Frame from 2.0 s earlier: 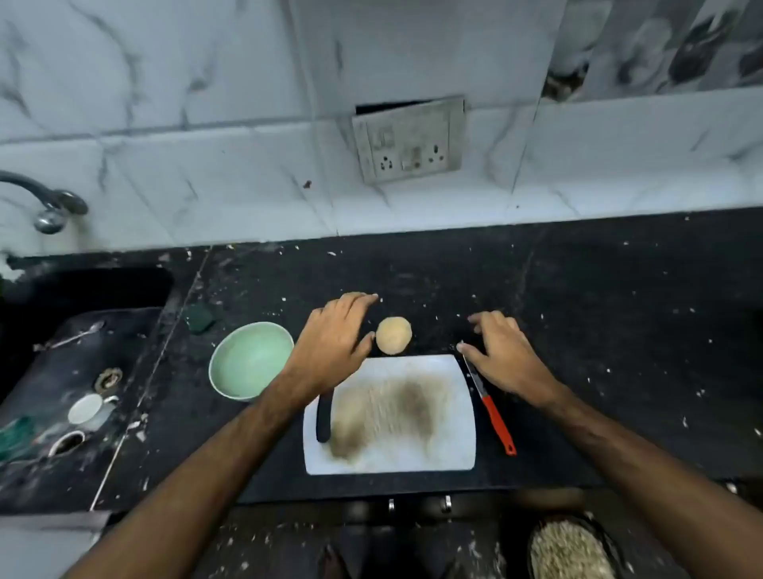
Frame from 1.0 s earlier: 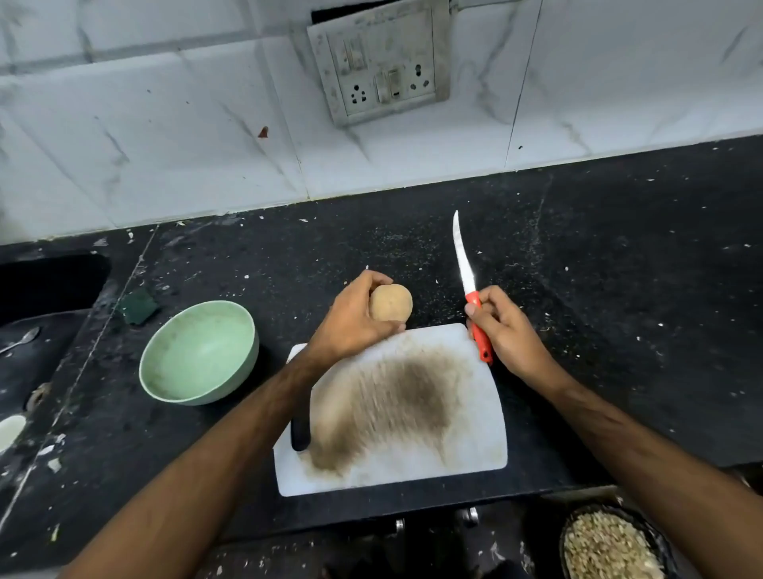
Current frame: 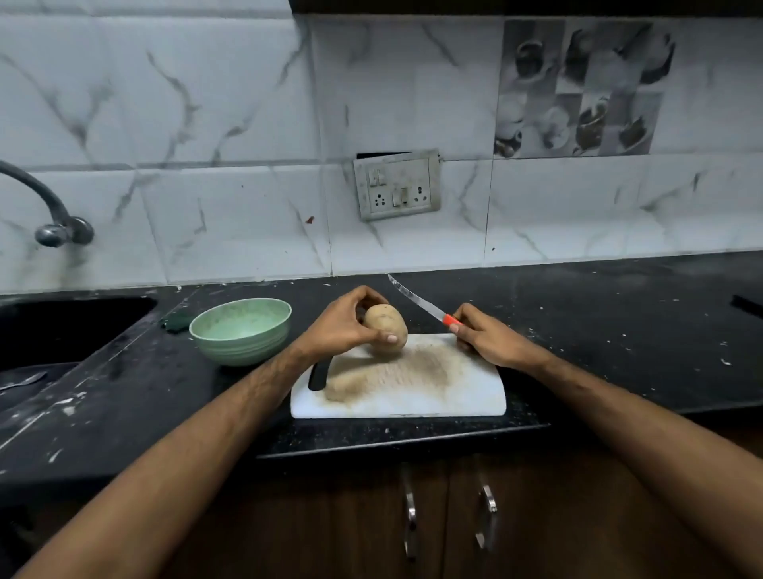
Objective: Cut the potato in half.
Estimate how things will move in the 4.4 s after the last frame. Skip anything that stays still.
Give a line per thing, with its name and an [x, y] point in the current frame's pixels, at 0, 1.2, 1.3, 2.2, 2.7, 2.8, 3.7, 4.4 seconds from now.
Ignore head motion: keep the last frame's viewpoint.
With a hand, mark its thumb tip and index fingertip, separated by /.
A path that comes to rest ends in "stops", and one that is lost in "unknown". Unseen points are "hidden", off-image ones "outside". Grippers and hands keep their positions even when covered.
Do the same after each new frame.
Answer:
knife with red handle: [442, 316] [436, 297] [434, 296] [418, 302] [416, 303] [416, 303] [410, 306] [412, 313]
potato: [385, 328] [388, 334] [393, 334] [398, 337] [397, 336] [397, 337] [393, 336] [390, 338]
left hand: [398, 342]/[386, 308] [394, 346]/[388, 317] [399, 347]/[390, 319] [408, 346]/[399, 326] [407, 347]/[399, 324] [406, 346]/[399, 324] [404, 345]/[399, 325] [392, 351]/[395, 320]
right hand: [451, 325]/[459, 332] [445, 304]/[469, 317] [442, 303]/[467, 315] [422, 307]/[446, 318] [422, 309]/[450, 318] [421, 308]/[450, 316] [413, 315]/[440, 322] [416, 322]/[442, 331]

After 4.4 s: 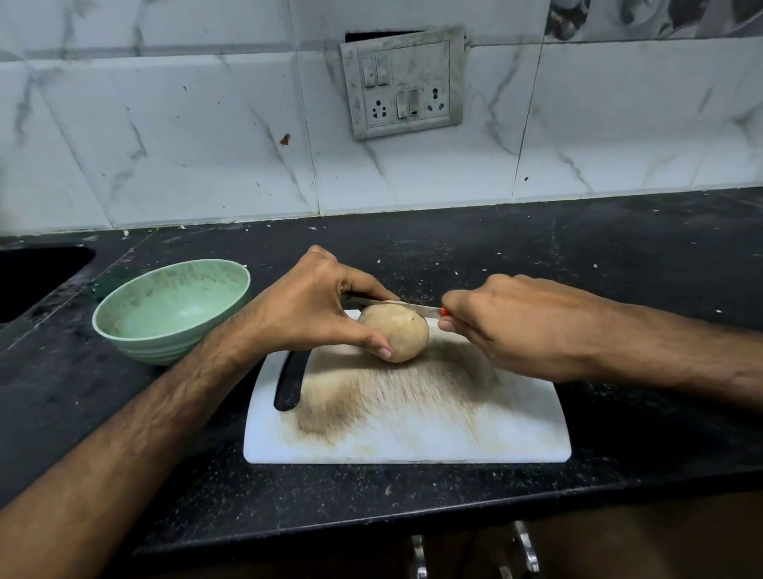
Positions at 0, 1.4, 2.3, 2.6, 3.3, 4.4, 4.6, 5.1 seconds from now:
knife with red handle: [433, 312] [408, 318] [397, 319] [408, 331] [399, 350] [475, 349] [508, 295] [502, 268]
potato: [393, 332] [370, 330] [364, 326] [369, 329] [363, 327] [350, 315] [350, 313] [389, 334]
left hand: [396, 355]/[401, 302] [383, 340]/[395, 300] [375, 329]/[380, 299] [386, 332]/[391, 302] [384, 328]/[381, 303] [350, 283]/[365, 283] [372, 312]/[367, 279] [412, 320]/[412, 309]
right hand: [434, 313]/[476, 329] [403, 329]/[441, 348] [408, 335]/[428, 346] [418, 344]/[426, 351] [402, 352]/[415, 360] [482, 354]/[525, 362] [512, 302]/[549, 322] [500, 274]/[506, 305]

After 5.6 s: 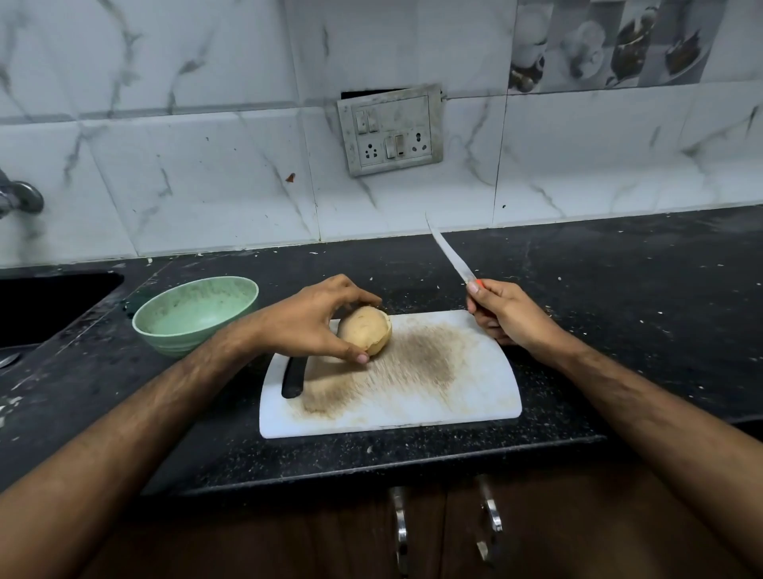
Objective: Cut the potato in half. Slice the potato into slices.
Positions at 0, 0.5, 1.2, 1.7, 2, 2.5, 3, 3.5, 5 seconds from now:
knife with red handle: [469, 276] [488, 265] [497, 260] [494, 262] [493, 264] [485, 268] [445, 324] [436, 361] [416, 369]
potato: [365, 333] [368, 336] [368, 336] [372, 330] [409, 328] [383, 363] [386, 367] stops
potato half: hidden [427, 302] [454, 322] stops
left hand: [370, 359]/[381, 304] [437, 331]/[439, 285] [442, 315]/[438, 291] [369, 355]/[390, 315] [417, 358]/[421, 298] [390, 383]/[395, 341] [379, 376]/[391, 343] [392, 383]/[399, 346] [391, 384]/[398, 347]
right hand: [468, 281]/[472, 309] [487, 270]/[488, 297] [495, 267]/[493, 291] [492, 269]/[491, 293] [492, 270]/[490, 295] [482, 273]/[484, 300] [447, 328]/[458, 365] [445, 360]/[465, 372] [424, 387]/[437, 400]

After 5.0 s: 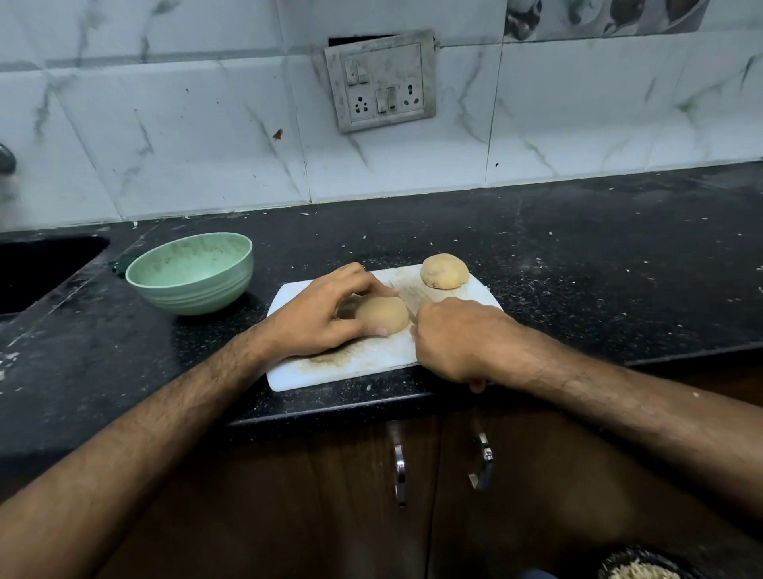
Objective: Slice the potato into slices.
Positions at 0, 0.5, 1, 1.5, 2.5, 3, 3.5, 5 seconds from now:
knife with red handle: [412, 313] [450, 349] [437, 313] [422, 315] [448, 345] [433, 299] [411, 306] [424, 304]
right hand: [421, 330]/[433, 340] [458, 364]/[476, 375] [451, 321]/[466, 345] [430, 323]/[445, 335] [454, 353]/[475, 369] [445, 309]/[454, 331] [425, 323]/[432, 324] [433, 308]/[443, 329]

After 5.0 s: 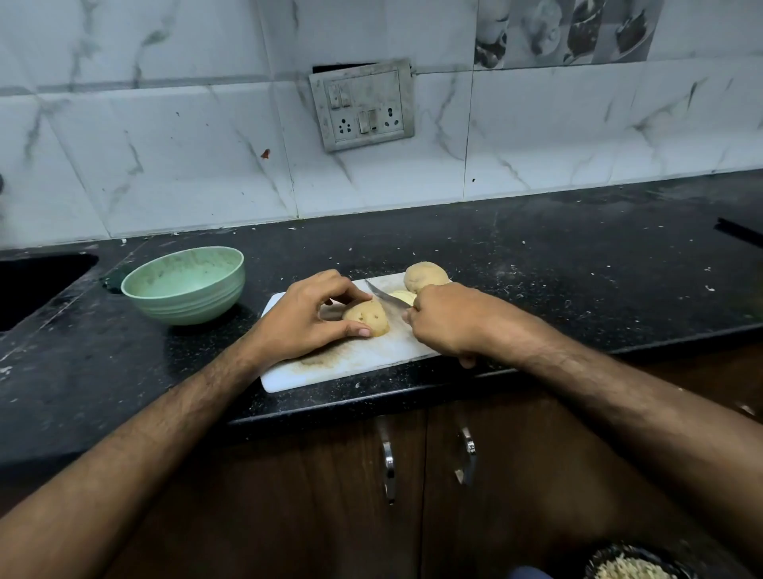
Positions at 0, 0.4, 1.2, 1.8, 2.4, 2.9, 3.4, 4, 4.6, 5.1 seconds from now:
knife with red handle: [407, 307] [389, 309] [401, 330] [428, 309] [386, 310] [376, 320] [401, 351] [415, 312] [380, 312] [393, 321]
right hand: [415, 311]/[425, 329] [397, 316]/[415, 329] [403, 350]/[414, 354] [432, 314]/[457, 340] [392, 314]/[410, 327] [384, 331]/[384, 329] [405, 361]/[417, 363] [428, 321]/[440, 341] [384, 321]/[394, 322] [380, 333]/[380, 326]

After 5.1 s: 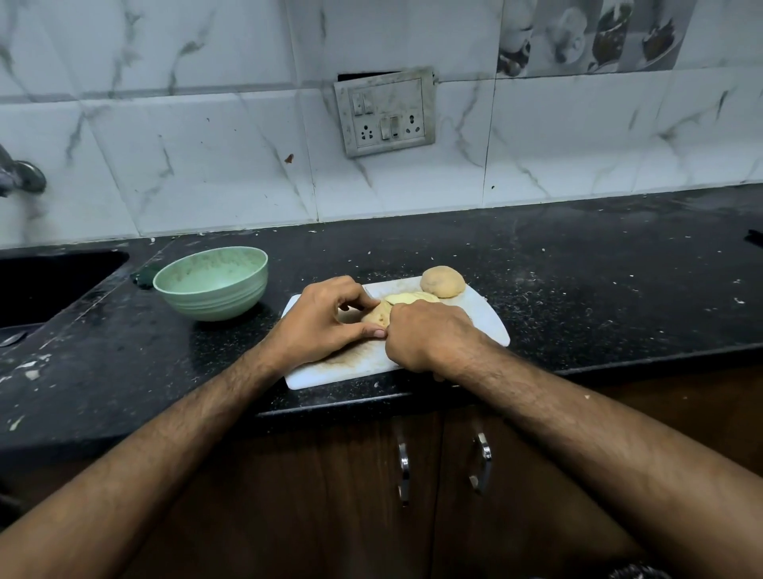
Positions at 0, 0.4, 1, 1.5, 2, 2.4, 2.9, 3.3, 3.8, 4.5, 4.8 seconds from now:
knife with red handle: [413, 322] [423, 330] [439, 341] [404, 309] [398, 315] [404, 329] [412, 347] [439, 341] [400, 319] [403, 337] [404, 345]
right hand: [399, 334]/[399, 328] [410, 341]/[413, 349] [448, 348]/[464, 356] [415, 313]/[427, 326] [408, 322]/[414, 320] [400, 337]/[399, 326] [416, 360]/[427, 360] [444, 341]/[467, 361] [411, 326]/[418, 330] [398, 341]/[396, 328] [408, 361]/[413, 360]

